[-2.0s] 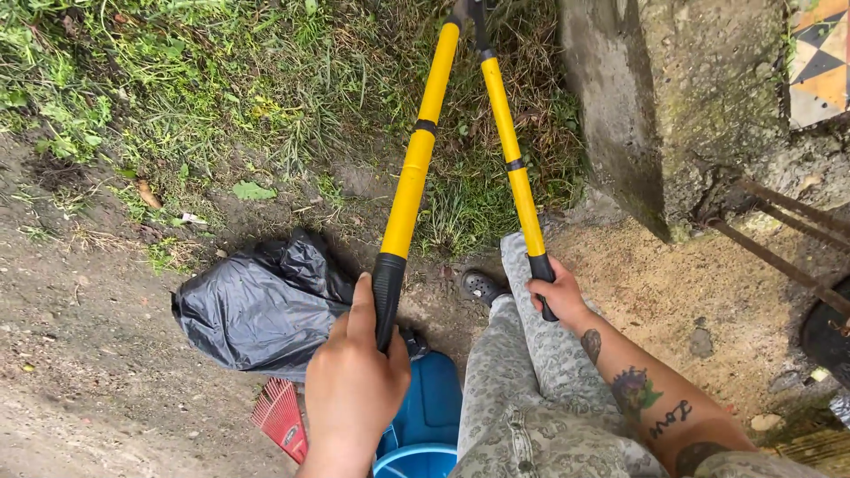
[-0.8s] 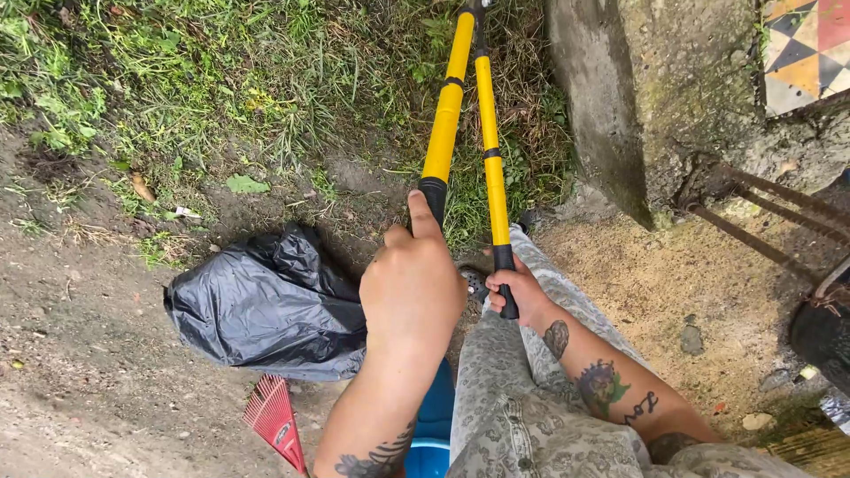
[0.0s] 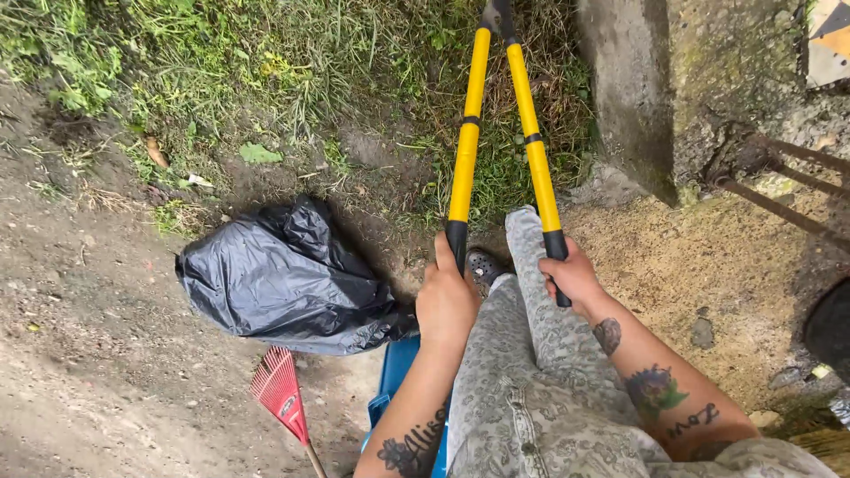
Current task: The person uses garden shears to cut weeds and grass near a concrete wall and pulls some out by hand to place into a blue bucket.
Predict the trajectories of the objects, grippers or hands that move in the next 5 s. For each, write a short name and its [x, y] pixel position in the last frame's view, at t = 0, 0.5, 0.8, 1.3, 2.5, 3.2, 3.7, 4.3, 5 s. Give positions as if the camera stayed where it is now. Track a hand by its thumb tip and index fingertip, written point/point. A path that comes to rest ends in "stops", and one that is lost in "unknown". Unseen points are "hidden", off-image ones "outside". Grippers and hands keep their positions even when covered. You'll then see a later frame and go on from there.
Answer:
yellow-handled garden shears: [499, 113] [483, 197] [477, 186] [466, 151] [435, 17] outside [457, 10] outside outside
left hand: [462, 280]/[428, 242] [436, 349]/[413, 320] [405, 350]/[384, 326] [367, 327]/[351, 302] [375, 223]/[355, 220] [301, 130]/[283, 112] [404, 211]/[389, 206] [320, 100]/[303, 83] [390, 120]/[375, 110]
right hand: [539, 269]/[542, 249] [594, 327]/[596, 297] [625, 324]/[629, 285] [606, 300]/[619, 277] [494, 219]/[506, 209] [545, 151]/[555, 140] [524, 195]/[540, 174] [578, 83]/[597, 60] [527, 101]/[552, 80]

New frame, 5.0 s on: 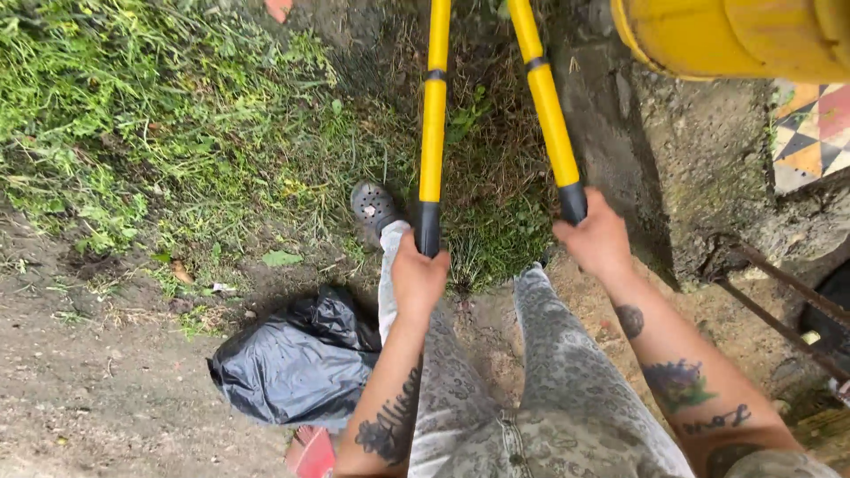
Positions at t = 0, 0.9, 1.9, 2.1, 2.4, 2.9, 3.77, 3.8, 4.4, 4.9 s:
yellow-handled garden shears: [485, 60] [479, 101] [540, 221] [533, 237] [527, 278] [554, 292] [549, 224] [540, 220] [511, 267] [536, 339]
left hand: [436, 246]/[419, 233] [362, 272]/[343, 258] [483, 378]/[469, 360] [479, 389]/[465, 372] [475, 419]/[460, 405] [480, 443]/[470, 426] [456, 364]/[451, 346] [468, 367]/[462, 349] [498, 422]/[488, 417] [497, 451]/[481, 442]
right hand: [558, 221]/[577, 198] [581, 253]/[601, 228] [594, 371]/[600, 351] [599, 381]/[602, 358] [610, 413]/[613, 396] [632, 462]/[654, 461] [607, 322]/[640, 336] [571, 354]/[592, 364] [513, 468]/[523, 474] outside

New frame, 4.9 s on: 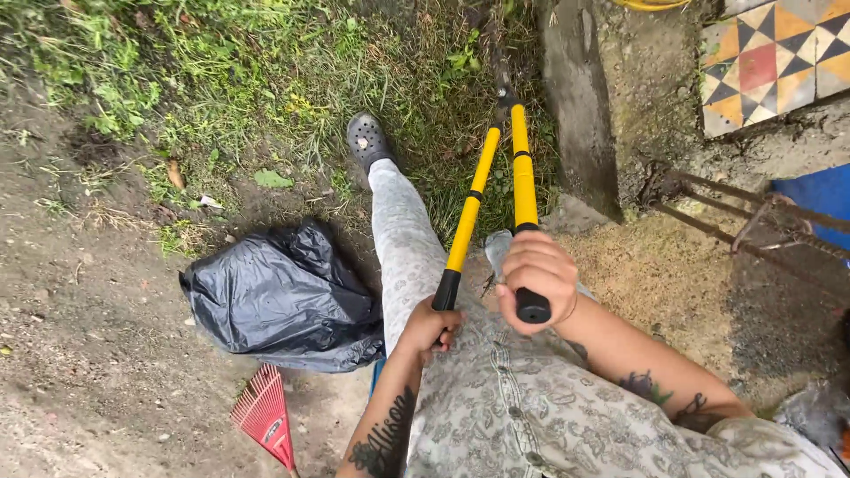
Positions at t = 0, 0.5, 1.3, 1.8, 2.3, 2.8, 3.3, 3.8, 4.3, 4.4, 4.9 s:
yellow-handled garden shears: [501, 157] [518, 344] outside [576, 470] [630, 126] outside outside [563, 92] outside outside [548, 141]
left hand: [464, 315]/[450, 311] [467, 449]/[453, 437] outside outside [425, 291]/[419, 289] [422, 165]/[418, 168] [509, 204]/[494, 193] [466, 230]/[458, 228] [482, 91]/[460, 65] [477, 70]/[462, 43] [465, 142]/[457, 134]
right hand: [502, 284]/[512, 289] outside outside outside [794, 320]/[836, 324] outside [601, 73]/[620, 53] [645, 148]/[659, 134] [758, 90]/[778, 77] [708, 87]/[726, 75] [607, 156]/[615, 150]

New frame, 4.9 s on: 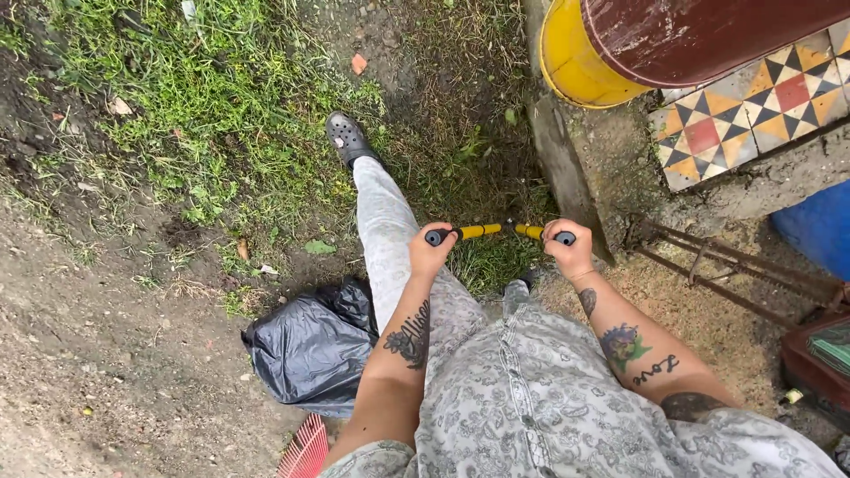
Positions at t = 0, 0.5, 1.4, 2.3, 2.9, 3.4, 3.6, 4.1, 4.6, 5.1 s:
yellow-handled garden shears: [509, 230] [522, 174] [466, 197] [456, 119] [492, 89] [483, 48] [480, 45] [478, 106] [449, 28] [439, 38]
left hand: [454, 230]/[448, 225] [467, 204]/[454, 209] [358, 254]/[353, 256] [358, 238]/[359, 230] [413, 204]/[397, 183] [409, 167]/[394, 151] [426, 163]/[414, 165] [420, 237]/[411, 227] [381, 166]/[377, 157] [364, 158]/[360, 151]
right hand: [548, 240]/[551, 236] [605, 220]/[610, 212] [648, 218]/[637, 226] [557, 243]/[561, 228] [570, 225]/[577, 208] [563, 178]/[571, 162] [543, 180]/[548, 172] [559, 241]/[561, 227] [535, 151]/[538, 132] [518, 155]/[525, 137]

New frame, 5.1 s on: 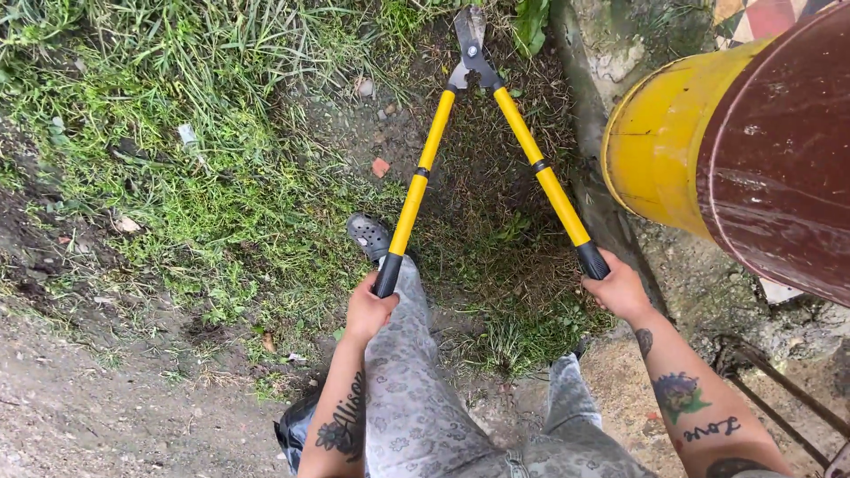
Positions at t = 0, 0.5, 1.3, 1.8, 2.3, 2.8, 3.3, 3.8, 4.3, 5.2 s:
yellow-handled garden shears: [478, 139] [462, 117] [434, 144] [467, 98] [472, 78] [489, 145] [484, 157] [482, 156] [390, 152] [439, 169]
left hand: [396, 298]/[391, 285] [353, 260]/[347, 245] [419, 305]/[411, 299] [377, 255]/[368, 246] [425, 230]/[417, 225] [460, 311]/[452, 308] [459, 329]/[449, 326] [385, 319]/[376, 301] [444, 318]/[434, 318] [378, 380]/[364, 361]
right hand: [583, 280]/[591, 250] [580, 250]/[585, 218] [508, 293]/[520, 258] [577, 246]/[588, 213] [517, 231]/[538, 201] [567, 304]/[578, 267] [571, 315]/[577, 277] [619, 304]/[623, 266] [524, 280]/[528, 230] [618, 328]/[617, 274]

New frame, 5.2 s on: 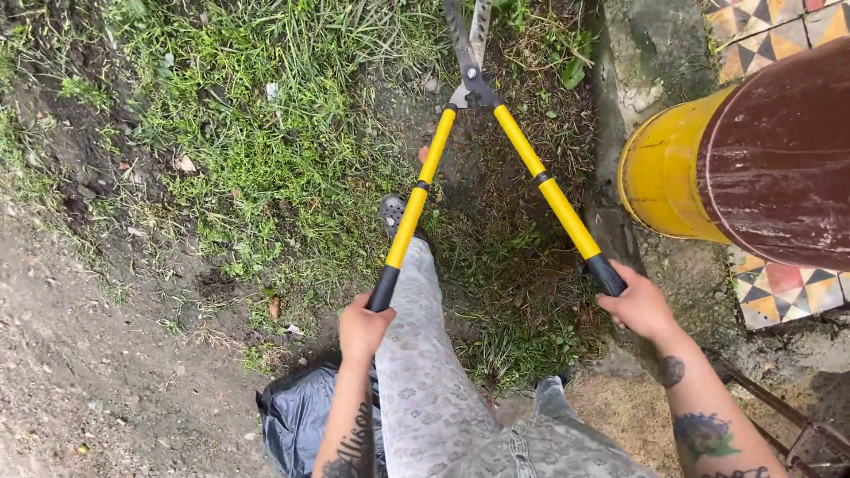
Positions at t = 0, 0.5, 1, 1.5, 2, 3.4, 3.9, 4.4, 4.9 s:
yellow-handled garden shears: [479, 149] [441, 178] [423, 155] [434, 161] [443, 160] [412, 110] [414, 148] [406, 123] [434, 157]
left hand: [391, 312]/[380, 298] [349, 330]/[340, 324] [412, 300]/[400, 296] [374, 308]/[361, 296] [353, 297]/[341, 284] [375, 242]/[368, 241] [367, 288]/[357, 283] [360, 257]/[352, 250] [372, 302]/[364, 288]
right hand: [597, 303]/[602, 263] [592, 280]/[591, 247] [500, 277]/[512, 252] [569, 260]/[569, 225] [588, 250]/[586, 218] [489, 204]/[495, 182] [518, 246]/[524, 216] [499, 215]/[504, 186] [530, 274]/[533, 238]

